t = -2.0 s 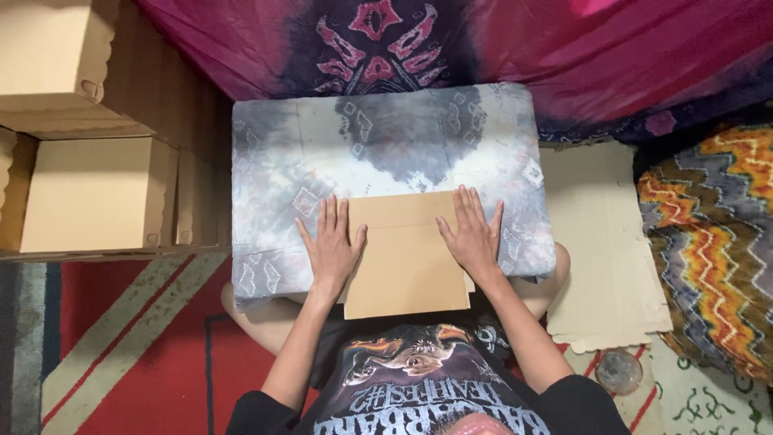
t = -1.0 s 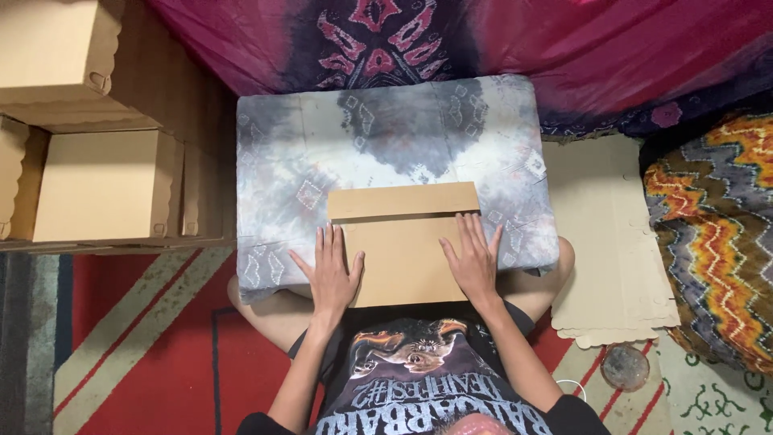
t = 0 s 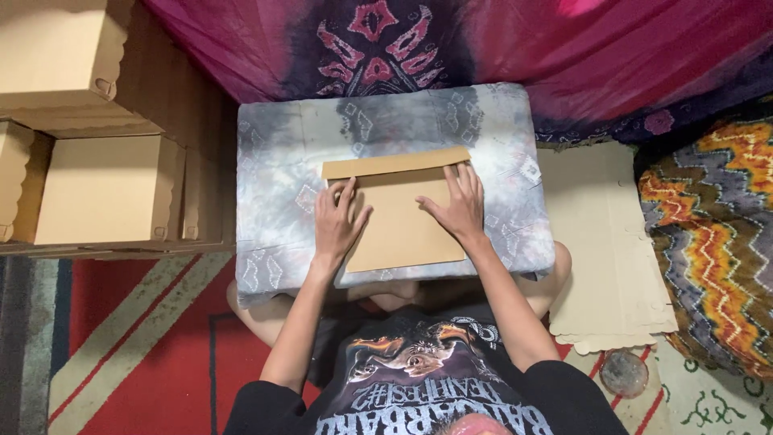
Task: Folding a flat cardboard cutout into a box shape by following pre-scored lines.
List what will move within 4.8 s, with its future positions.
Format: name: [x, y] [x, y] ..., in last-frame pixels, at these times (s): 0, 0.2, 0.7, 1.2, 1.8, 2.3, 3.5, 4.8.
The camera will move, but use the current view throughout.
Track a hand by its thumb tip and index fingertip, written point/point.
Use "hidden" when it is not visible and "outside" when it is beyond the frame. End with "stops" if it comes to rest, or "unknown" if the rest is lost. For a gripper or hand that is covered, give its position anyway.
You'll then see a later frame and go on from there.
left hand: [368, 206]/[352, 178] [353, 199]/[346, 179] [347, 188]/[331, 169] [339, 187]/[328, 177] [364, 191]/[351, 167] [359, 187]/[353, 165] [396, 231]/[377, 202] [356, 257]/[347, 230]
right hand: [417, 201]/[445, 166] [434, 191]/[456, 164] [441, 177]/[453, 172] [459, 174]/[472, 165] [441, 168]/[448, 161] [435, 176]/[434, 165] [401, 234]/[412, 202] [443, 246]/[461, 220]

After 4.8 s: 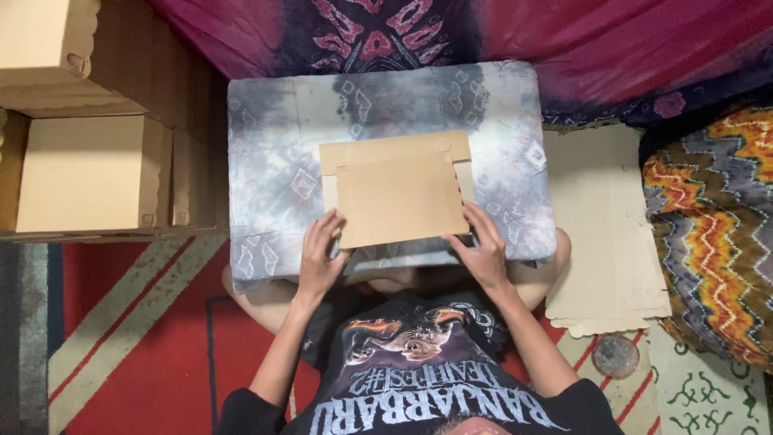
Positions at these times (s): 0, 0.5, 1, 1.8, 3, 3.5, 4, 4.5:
brown cardboard box cutout: [397, 191] [394, 165] [394, 158] stops
left hand: [353, 245]/[343, 218] [351, 208]/[324, 186] [386, 209]/[383, 188] [380, 219]/[382, 192] [396, 221]/[371, 177] [365, 225]/[346, 177] [395, 224]/[376, 169] [386, 225]/[366, 172]
right hand: [442, 235]/[461, 209] [436, 195]/[459, 171] [399, 200]/[400, 186] [412, 219]/[414, 190] [404, 219]/[409, 170] [433, 219]/[432, 171] [394, 221]/[400, 167] [413, 223]/[417, 168]

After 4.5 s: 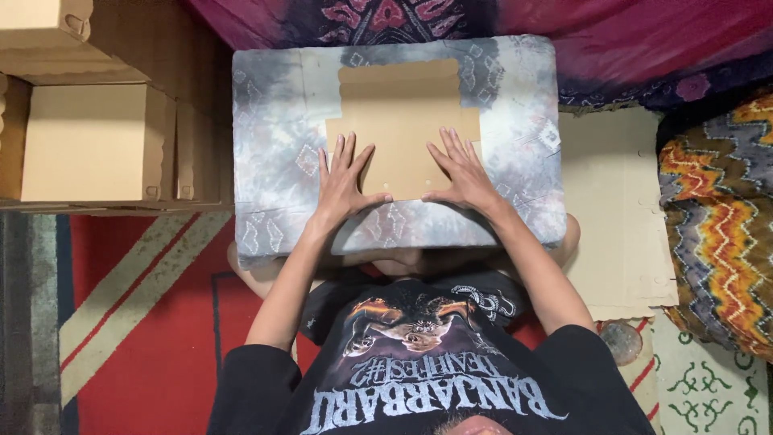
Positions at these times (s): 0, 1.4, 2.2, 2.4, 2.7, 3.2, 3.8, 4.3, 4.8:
left hand: [393, 201]/[374, 147] [403, 200]/[379, 134] [390, 203]/[371, 136] [377, 205]/[359, 138] [368, 206]/[352, 142] [401, 199]/[377, 136] [377, 205]/[363, 144] [366, 197]/[362, 165] [410, 240]/[397, 195]
right hand: [421, 201]/[427, 145] [413, 202]/[417, 133] [428, 202]/[422, 140] [436, 199]/[426, 140] [444, 198]/[433, 143] [403, 202]/[412, 135] [434, 201]/[426, 143] [439, 191]/[440, 164] [412, 224]/[425, 184]

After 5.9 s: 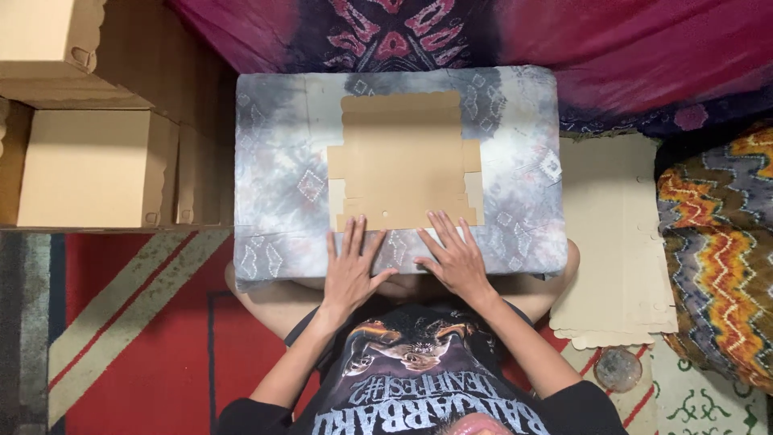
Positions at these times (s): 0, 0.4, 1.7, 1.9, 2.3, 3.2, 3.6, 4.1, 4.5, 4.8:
brown cardboard box cutout: [405, 162] [404, 163] [405, 178] stops
left hand: [400, 272]/[385, 229] [377, 269]/[360, 232] [407, 283]/[401, 241] [404, 286]/[398, 243] [378, 281]/[367, 244] [383, 282]/[376, 244] [374, 282]/[360, 245] [408, 276]/[398, 234] [402, 239]/[400, 208] [399, 240]/[400, 211]
right hand: [411, 262]/[417, 230] [434, 254]/[442, 229] [399, 276]/[398, 246] [404, 272]/[405, 245] [442, 264]/[446, 244] [425, 272]/[432, 240] [440, 273]/[448, 244] [398, 261]/[401, 234] [398, 234]/[399, 207] [399, 241]/[398, 211]

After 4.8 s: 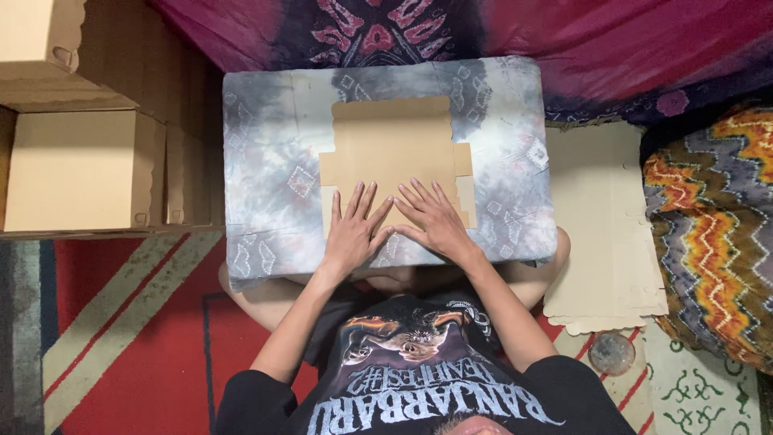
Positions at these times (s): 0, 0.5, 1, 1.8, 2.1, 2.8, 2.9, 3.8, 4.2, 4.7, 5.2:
left hand: [394, 230]/[393, 201] [394, 235]/[395, 205] [395, 236]/[393, 204] [362, 241]/[353, 196] [376, 236]/[354, 182] [383, 234]/[372, 187] [375, 230]/[372, 194] [401, 270]/[395, 231] [397, 269]/[386, 233] [374, 268]/[355, 234] [402, 273]/[393, 232]
right hand: [393, 231]/[391, 201] [396, 237]/[391, 204] [395, 237]/[392, 204] [437, 235]/[433, 182] [426, 234]/[433, 165] [414, 236]/[407, 185] [418, 234]/[410, 188] [399, 257]/[395, 233] [415, 258]/[416, 232] [443, 251]/[449, 228] [393, 259]/[393, 233]

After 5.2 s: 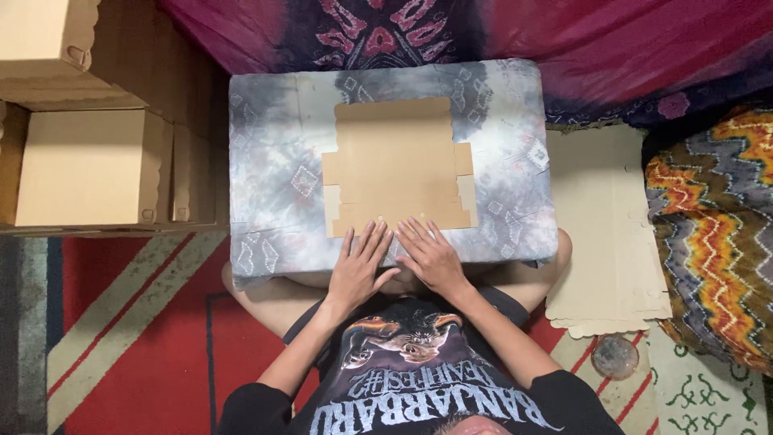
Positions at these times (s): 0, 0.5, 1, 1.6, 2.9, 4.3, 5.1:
brown cardboard box cutout: [397, 167] [398, 165] [396, 164] [396, 166] [395, 174] [410, 179] [434, 158]
left hand: [402, 272]/[394, 232] [385, 271]/[367, 231] [367, 263]/[351, 232] [349, 240]/[322, 210] [359, 245]/[345, 237] [352, 197]/[341, 177] [413, 232]/[392, 172]
right hand: [394, 258]/[394, 232] [430, 254]/[435, 225] [443, 248]/[450, 226] [440, 233]/[459, 202] [442, 227]/[460, 191] [443, 240]/[463, 210] [460, 198]/[477, 176]

